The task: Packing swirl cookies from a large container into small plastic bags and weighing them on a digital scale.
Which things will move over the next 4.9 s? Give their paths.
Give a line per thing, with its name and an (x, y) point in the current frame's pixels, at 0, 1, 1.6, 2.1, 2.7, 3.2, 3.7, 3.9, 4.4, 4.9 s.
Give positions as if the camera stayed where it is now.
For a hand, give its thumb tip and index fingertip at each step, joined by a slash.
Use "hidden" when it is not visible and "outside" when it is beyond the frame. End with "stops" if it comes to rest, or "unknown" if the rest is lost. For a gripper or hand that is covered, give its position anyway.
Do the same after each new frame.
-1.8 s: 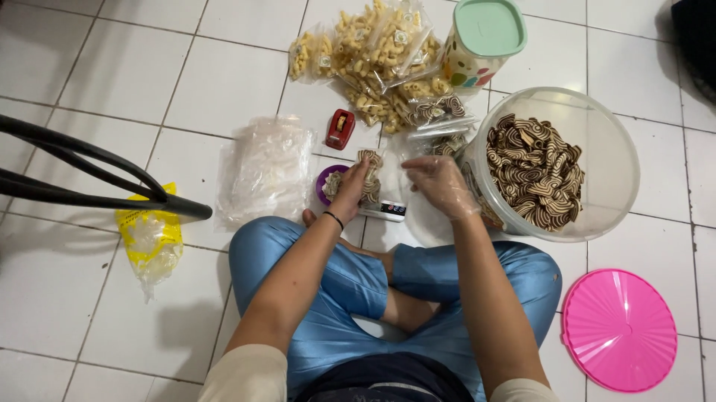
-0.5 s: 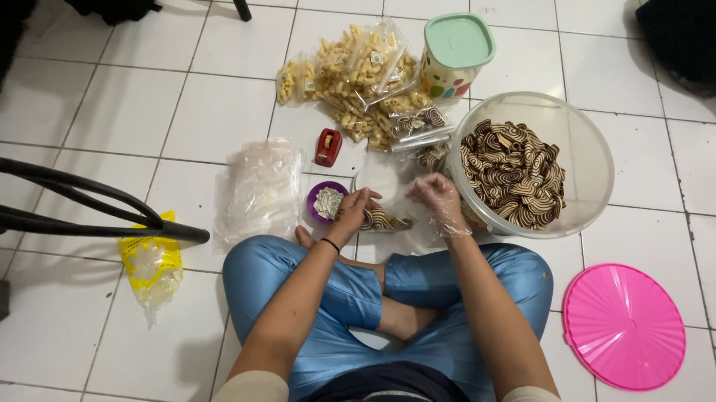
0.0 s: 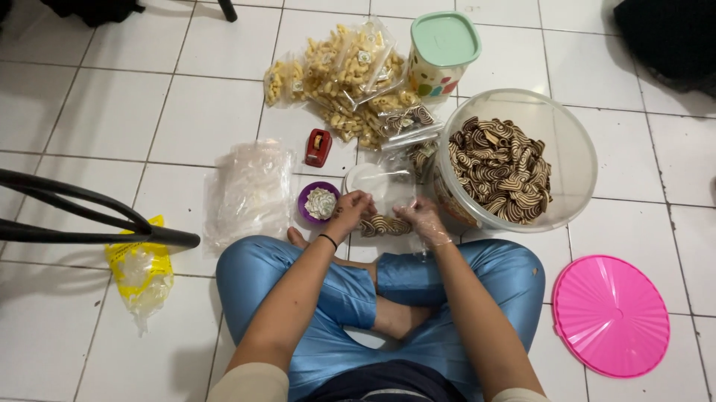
small clear plastic bag of swirl cookies: (385, 220) (381, 216) (380, 215) (377, 216) (373, 215) (370, 216) (373, 224) (383, 216) (376, 224) (375, 229)
left hand: (370, 196)/(374, 202) (367, 198)/(370, 198) (363, 193)/(370, 198) (355, 188)/(366, 196) (340, 182)/(351, 184) (348, 183)/(353, 182) (349, 183)/(352, 179) (366, 195)/(367, 188) (366, 197)/(371, 200) (356, 189)/(360, 198)
right hand: (390, 209)/(401, 211) (394, 209)/(400, 206) (400, 205)/(405, 210) (398, 207)/(405, 206) (393, 210)/(396, 211) (387, 217)/(389, 215) (392, 214)/(392, 215) (406, 200)/(405, 205) stops

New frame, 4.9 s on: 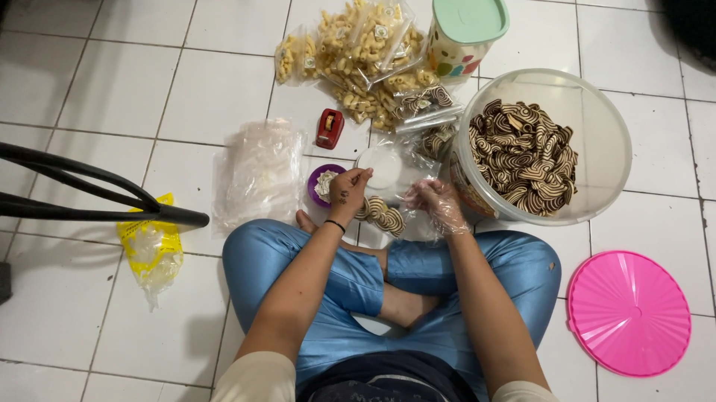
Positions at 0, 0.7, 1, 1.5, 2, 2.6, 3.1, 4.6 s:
left hand: (366, 168)/(371, 178) (361, 164)/(366, 161) (371, 176)/(376, 171) (368, 180)/(375, 174) (371, 180)/(374, 174) (370, 179)/(371, 174) (365, 180)/(371, 174) (368, 186)/(370, 176)
right hand: (420, 183)/(420, 184) (409, 193)/(410, 194) (416, 187)/(415, 181) (413, 191)/(413, 181) (421, 188)/(415, 183) (417, 185)/(420, 182) (419, 188)/(418, 182) (415, 192)/(419, 182)

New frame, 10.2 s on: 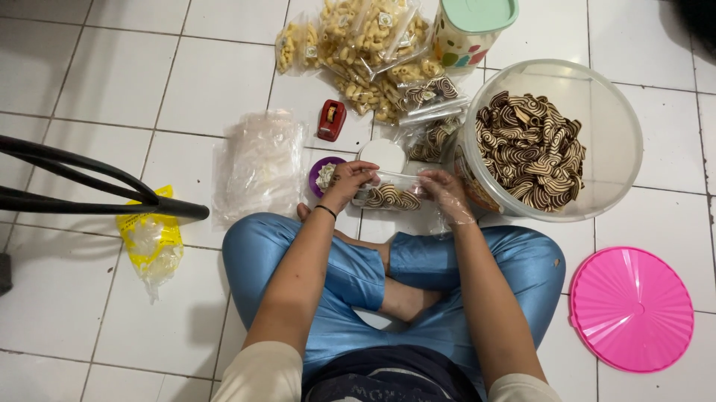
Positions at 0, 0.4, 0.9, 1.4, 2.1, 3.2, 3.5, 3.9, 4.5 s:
left hand: (373, 173)/(377, 168) (377, 176)/(378, 169) (381, 182)/(385, 173) (382, 183)/(385, 179) (375, 180)/(378, 178) (329, 128)/(329, 134) (324, 125)/(326, 128) (328, 144)/(327, 143) (330, 120)/(332, 111)
right hand: (419, 179)/(420, 175) (419, 182)/(421, 173) (414, 185)/(417, 177) (419, 184)/(419, 176) (405, 192)/(405, 185) (401, 184)/(400, 182) stops

